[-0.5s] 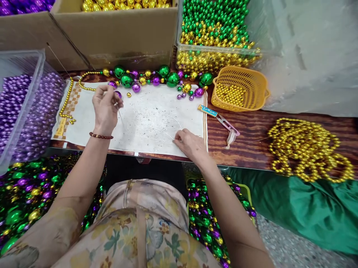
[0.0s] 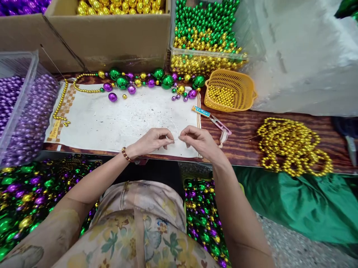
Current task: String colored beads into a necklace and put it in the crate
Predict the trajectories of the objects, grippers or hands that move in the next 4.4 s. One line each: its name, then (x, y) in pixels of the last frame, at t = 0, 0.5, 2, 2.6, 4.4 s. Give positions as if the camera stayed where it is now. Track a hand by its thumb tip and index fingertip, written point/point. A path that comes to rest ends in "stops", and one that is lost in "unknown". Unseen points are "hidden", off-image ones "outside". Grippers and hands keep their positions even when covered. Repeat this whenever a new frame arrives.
long beading needle: (172, 140) (163, 149) (168, 143) (167, 143) hidden
left hand: (175, 142)/(173, 144) (177, 138)/(175, 141) (169, 140)/(170, 140) (169, 140)/(170, 141) (163, 139)/(166, 139)
right hand: (181, 136)/(182, 137) (177, 133)/(174, 132) (169, 142)/(169, 146) (169, 142)/(169, 146) (237, 169)/(233, 167)

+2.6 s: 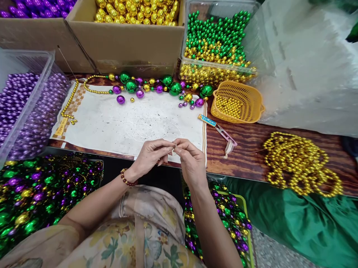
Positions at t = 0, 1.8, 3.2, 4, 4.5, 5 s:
long beading needle: (173, 150) hidden (169, 124) (195, 128) (188, 123) (165, 122)
small green bead: (181, 98) (181, 98) (181, 98) (179, 95) (176, 93) (153, 96)
left hand: (176, 147)/(176, 148) (169, 145)/(172, 145) (130, 103)/(131, 98) (181, 99)/(183, 100) (177, 90)/(174, 93) (152, 93)/(155, 93)
right hand: (175, 148)/(175, 152) (243, 182)/(238, 179) (173, 142)/(171, 143) (194, 144)/(190, 144) (191, 141)/(185, 140) (173, 137)/(167, 138)

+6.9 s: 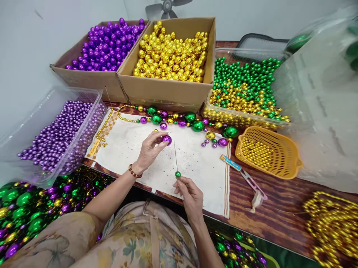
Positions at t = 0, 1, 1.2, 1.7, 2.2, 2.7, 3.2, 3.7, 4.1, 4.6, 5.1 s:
long beading needle: (176, 159) (171, 161) (171, 160) (173, 159) (172, 159) (171, 157) (169, 157) (170, 159) (171, 159) (168, 159) (166, 158)
small green bead: (178, 174) (175, 176) (174, 176) (174, 172) (175, 172) (174, 168) (171, 169) (171, 171) (172, 169) (170, 171) (166, 168)
large purple bead: (166, 140) (167, 136) (167, 137) (173, 146) (168, 144) (167, 142) (167, 141) (167, 140) (169, 144) (164, 141) (165, 142)
left hand: (168, 142)/(169, 134) (165, 136)/(167, 129) (166, 136)/(168, 130) (170, 145)/(172, 137) (164, 144)/(167, 134) (164, 140)/(166, 133) (167, 141)/(169, 132) (165, 140)/(169, 132) (170, 149)/(170, 135) (166, 144)/(165, 133) (168, 148)/(165, 135)
right hand: (178, 181)/(175, 180) (177, 183)/(173, 182) (176, 182)/(173, 181) (175, 177)/(171, 178) (177, 177)/(172, 177) (176, 175)/(171, 175) (173, 174)/(169, 175) (174, 178)/(170, 177) (173, 175)/(170, 174) (172, 177)/(168, 176) (168, 173)/(163, 173)

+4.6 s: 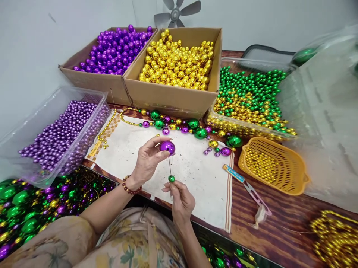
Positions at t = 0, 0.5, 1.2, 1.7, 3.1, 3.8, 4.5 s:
long beading needle: (169, 165) (167, 164) (170, 162) (178, 156) (185, 171) (178, 171) (177, 169)
small green bead: (171, 179) (167, 175) (170, 174) (177, 170) (186, 182) (184, 187) (176, 176)
large purple bead: (167, 148) (168, 149) (170, 149) (179, 159) (185, 171) (180, 174) (177, 167)
small gold bead: (158, 135) (158, 135) (158, 135) (158, 135) (162, 135) (173, 148) (180, 159)
left hand: (169, 152)/(169, 140) (171, 155)/(169, 142) (171, 150)/(171, 141) (182, 160)/(183, 153) (163, 137)/(163, 136) (171, 147)/(173, 143) (179, 153)/(180, 153)
right hand: (172, 185)/(168, 184) (168, 181)/(164, 180) (171, 180)/(167, 179) (177, 177)/(174, 175) (188, 189)/(185, 187) (186, 195)/(183, 195) (176, 182)/(181, 172)

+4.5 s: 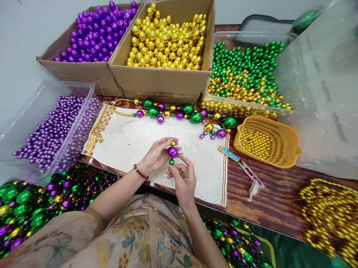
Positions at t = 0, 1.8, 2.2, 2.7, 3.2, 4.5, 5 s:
long beading needle: (172, 154) hidden (212, 171) (210, 169) (211, 168) hidden (222, 172)
left hand: (173, 138)/(175, 139) (128, 141)/(130, 135) (250, 139)/(254, 134) unknown
right hand: (172, 166)/(177, 157) outside (222, 186)/(213, 186) (219, 187)/(210, 184) (219, 186)/(209, 184) unknown

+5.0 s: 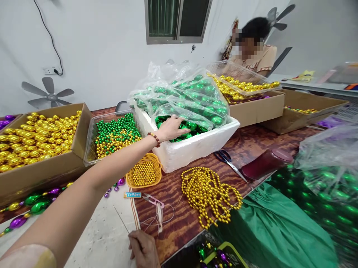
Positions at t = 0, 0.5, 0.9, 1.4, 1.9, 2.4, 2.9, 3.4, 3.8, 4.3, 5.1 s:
long beading needle: (122, 221) (126, 220) (129, 218) (106, 230) (96, 233) (93, 231) outside outside outside outside (74, 245)
large green bead: hidden (148, 145) (105, 231) outside outside outside (12, 266) (14, 266) outside outside (65, 261)
left hand: (189, 131)/(187, 124) (140, 138)/(151, 141) (101, 224)/(113, 211) outside outside outside outside/(16, 245) outside/(19, 245) outside/(24, 256) outside outside/(56, 245)
right hand: (131, 236)/(126, 244) (132, 234)/(126, 237) (133, 232)/(132, 228) (99, 248)/(101, 242) (87, 259)/(91, 251) (83, 264)/(90, 250) outside outside outside outside outside

